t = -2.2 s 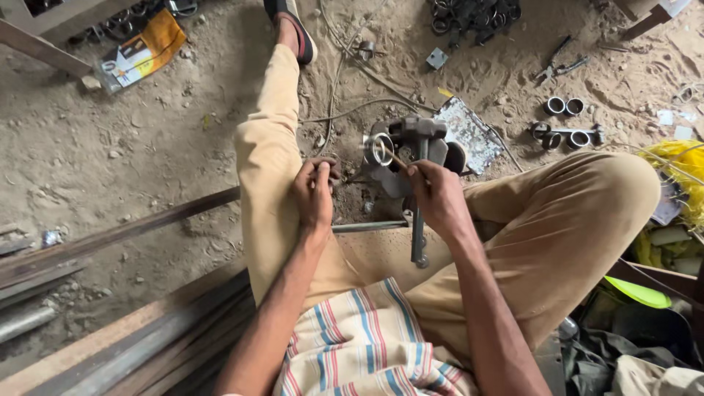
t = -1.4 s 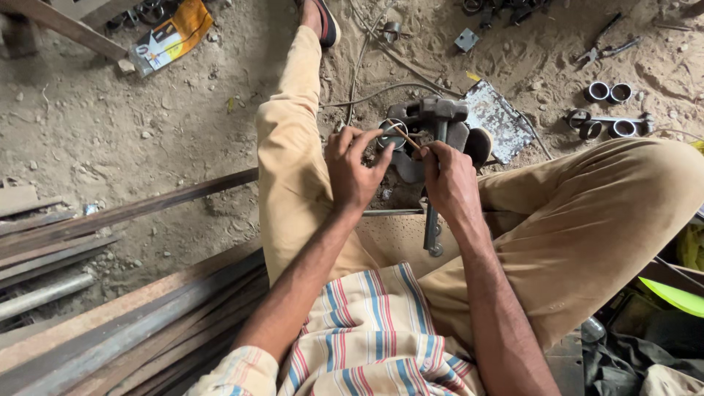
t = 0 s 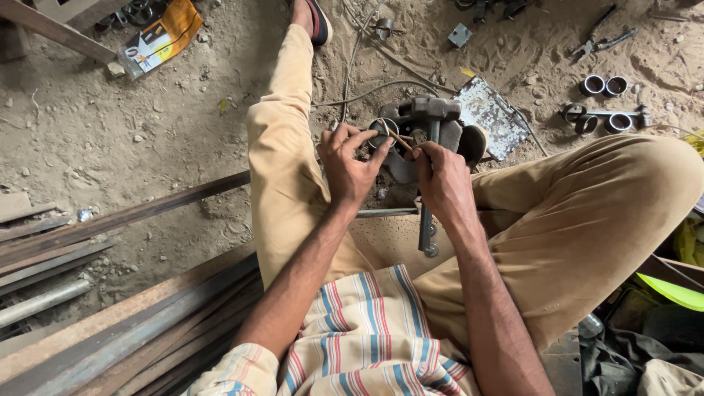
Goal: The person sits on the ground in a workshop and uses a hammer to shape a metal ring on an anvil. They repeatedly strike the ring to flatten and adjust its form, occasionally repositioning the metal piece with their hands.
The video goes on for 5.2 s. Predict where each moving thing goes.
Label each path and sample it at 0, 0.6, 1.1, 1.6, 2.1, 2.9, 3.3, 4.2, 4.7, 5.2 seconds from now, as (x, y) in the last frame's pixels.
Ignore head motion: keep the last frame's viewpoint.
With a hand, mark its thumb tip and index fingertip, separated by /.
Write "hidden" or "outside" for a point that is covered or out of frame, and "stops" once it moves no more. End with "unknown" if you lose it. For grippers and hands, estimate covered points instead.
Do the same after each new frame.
steel ball-peen hammer: (432, 141) (432, 141) (432, 141) (432, 141) (432, 141) (432, 141) (432, 141) (440, 145) (442, 146) (459, 173)
thin bent metal rod: (401, 142) (401, 136) (405, 132) (402, 133) (404, 135) (408, 140) (413, 153) (377, 146) (343, 131) (357, 134)
left hand: (392, 142)/(373, 136) (388, 137)/(375, 135) (387, 133)/(380, 129) (391, 134)/(378, 132) (390, 134)/(370, 125) (337, 119)/(348, 120) (388, 169)/(401, 169) (372, 158)/(369, 159) (344, 139)/(355, 146) (352, 142)/(358, 156)
right hand: (418, 151)/(414, 154) (419, 144)/(415, 148) (427, 142)/(423, 147) (424, 146)/(416, 149) (423, 144)/(418, 147) (432, 151)/(432, 148) (435, 166)/(433, 158) (426, 190)/(450, 169) (434, 183)/(447, 161) (461, 203)/(446, 195)

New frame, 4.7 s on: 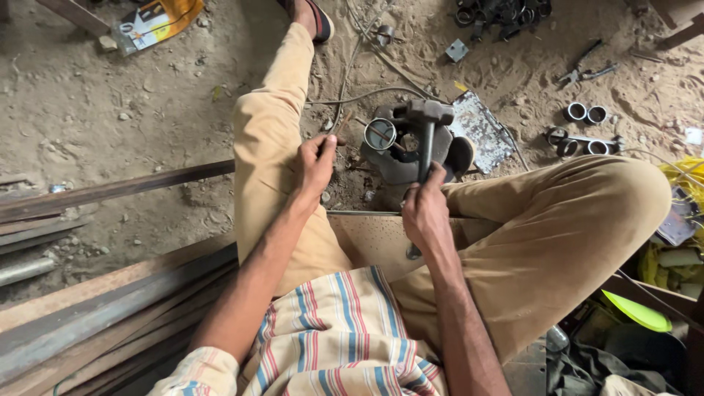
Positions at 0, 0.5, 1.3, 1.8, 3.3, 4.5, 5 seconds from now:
steel ball-peen hammer: (426, 150) (438, 173) (404, 172) (407, 164) (395, 165) (405, 173) (407, 168)
thin bent metal rod: (334, 129) (347, 132) (351, 128) (348, 128) (349, 144) (363, 144) (365, 147)
left hand: (334, 136)/(344, 144) (342, 139)/(346, 153) (342, 141)/(339, 150) (341, 139)/(338, 154) (337, 155)/(335, 174) (355, 153)/(351, 169) (361, 155)/(354, 168)
right hand: (417, 185)/(430, 166) (439, 204)/(426, 196) (410, 203)/(399, 194) (410, 200)/(400, 187) (404, 201)/(390, 196) (410, 199)/(398, 205) (410, 199)/(403, 192)

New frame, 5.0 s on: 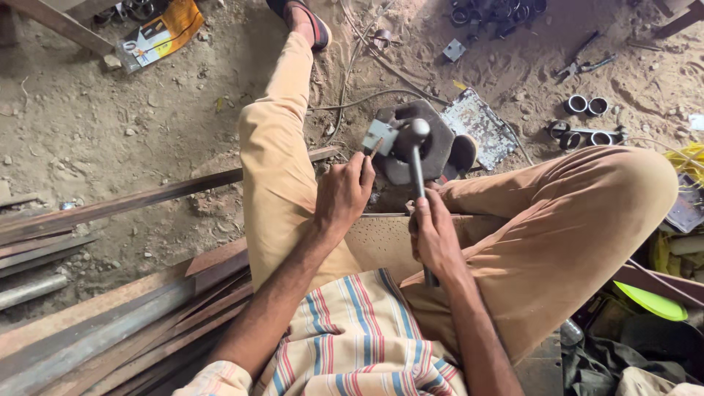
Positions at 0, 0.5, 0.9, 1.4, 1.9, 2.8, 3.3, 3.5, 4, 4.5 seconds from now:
steel ball-peen hammer: (416, 168) (421, 154) (405, 145) (398, 148) (399, 151) (409, 163) (419, 155) (421, 159) (418, 161) (413, 158)
thin bent metal rod: (374, 150) (361, 147) (365, 149) (364, 151) (367, 153) (356, 147) (354, 143) (371, 152) stops
left hand: (371, 158)/(363, 171) (360, 156)/(352, 166) (362, 161)/(352, 172) (360, 162)/(356, 169) (360, 162)/(354, 170) (352, 158)/(347, 164) (353, 157)/(350, 169) (368, 163)/(362, 173) (366, 163)/(355, 160) (366, 165)/(355, 162)
right hand: (421, 198)/(413, 193) (418, 189)/(415, 189) (409, 184)/(411, 172) (405, 182)/(403, 176) (405, 182)/(406, 178) (412, 188)/(408, 195) (422, 180)/(412, 185) (424, 187)/(416, 193) (419, 189)/(417, 192) (413, 189)/(411, 190)

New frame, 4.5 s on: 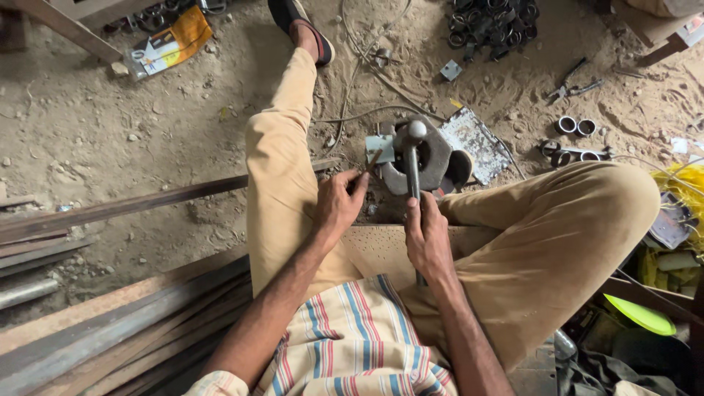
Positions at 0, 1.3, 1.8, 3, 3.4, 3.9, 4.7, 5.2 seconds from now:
steel ball-peen hammer: (412, 171) (416, 184) (422, 196) (405, 210) (413, 211) (422, 208) stops
thin bent metal rod: (373, 162) (383, 186) (345, 137) (364, 135) (368, 142) (368, 147) (358, 127) (372, 143)
left hand: (367, 176)/(357, 174) (380, 195)/(372, 206) (351, 156)/(342, 162) (347, 135)/(344, 134) (351, 146)/(348, 141) (349, 150)/(346, 148) (339, 137)/(334, 138) (345, 147)/(350, 143)
right hand: (412, 199)/(411, 200) (412, 202)/(408, 210) (420, 227)/(412, 231) (406, 237)/(401, 244) (412, 237)/(408, 242) (421, 233)/(417, 242) (419, 236)/(412, 237) (422, 235)/(414, 237)

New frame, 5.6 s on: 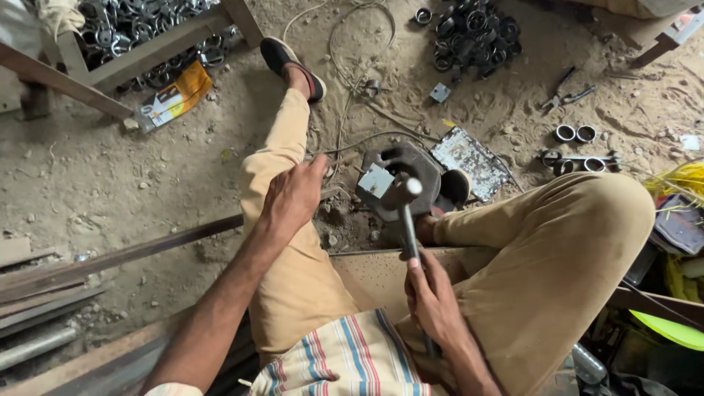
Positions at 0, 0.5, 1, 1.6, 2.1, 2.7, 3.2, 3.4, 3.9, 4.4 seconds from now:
steel ball-peen hammer: (408, 229) (420, 218) (405, 215) (406, 209) (397, 202) (405, 197) (401, 197) (401, 196) (405, 207) (420, 200)
thin bent metal rod: (343, 166) (354, 172) (340, 171) (360, 190) (358, 195) stops
left hand: (318, 171)/(318, 170) (339, 177)/(335, 177) (324, 178)/(321, 178) (347, 207)/(344, 200) (347, 212)/(345, 202) (348, 213)/(346, 208) (348, 213)/(347, 218) (349, 213)/(346, 215) (346, 210)/(347, 215) (345, 209)/(344, 208)
right hand: (411, 261)/(402, 258) (418, 243)/(410, 248) (405, 240)/(400, 246) (406, 238)/(404, 238) (398, 230)/(401, 226) (405, 225)/(403, 230) (404, 227)/(402, 232) (404, 229)/(407, 227) (409, 240)/(408, 240) (427, 227)/(410, 233)

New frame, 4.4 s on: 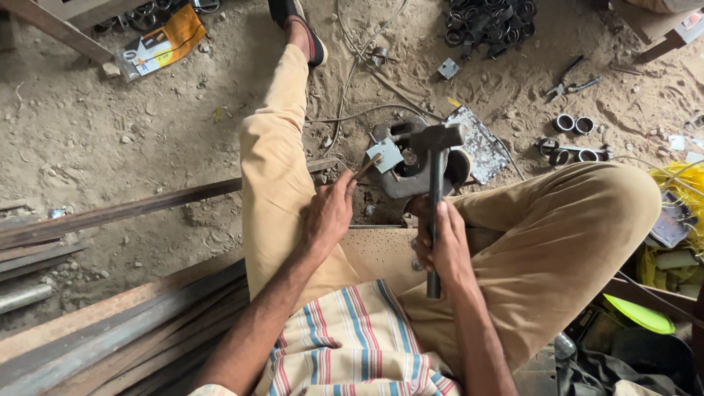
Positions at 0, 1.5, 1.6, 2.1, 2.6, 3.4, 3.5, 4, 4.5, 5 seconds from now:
steel ball-peen hammer: (436, 179) (405, 170) (407, 166) (398, 169) (392, 174) (395, 174) (383, 178) (380, 183) (399, 183) (403, 179)
thin bent metal rod: (364, 169) (359, 170) (358, 170) (357, 169) (356, 174) (326, 158) (328, 156) (328, 163) (346, 160) (352, 170)
metal ring with square plate: (384, 155) (380, 159) (381, 158) (377, 161) (374, 164) (367, 167) stops
left hand: (355, 181)/(353, 181) (348, 184)/(345, 184) (348, 182)/(346, 185) (345, 186)/(345, 181) (344, 188)/(343, 187) (323, 176)/(323, 180) (324, 175)/(324, 180) (323, 182)/(317, 172) (334, 174)/(334, 178) (339, 163)/(337, 164)
right hand: (441, 207)/(422, 212) (407, 197)/(411, 197) (409, 200)/(412, 196) (401, 199)/(411, 202) (397, 200)/(410, 203) (396, 204)/(406, 209) (387, 206)/(400, 208) (386, 211)/(400, 212) (402, 212)/(410, 215) (406, 210)/(419, 216)

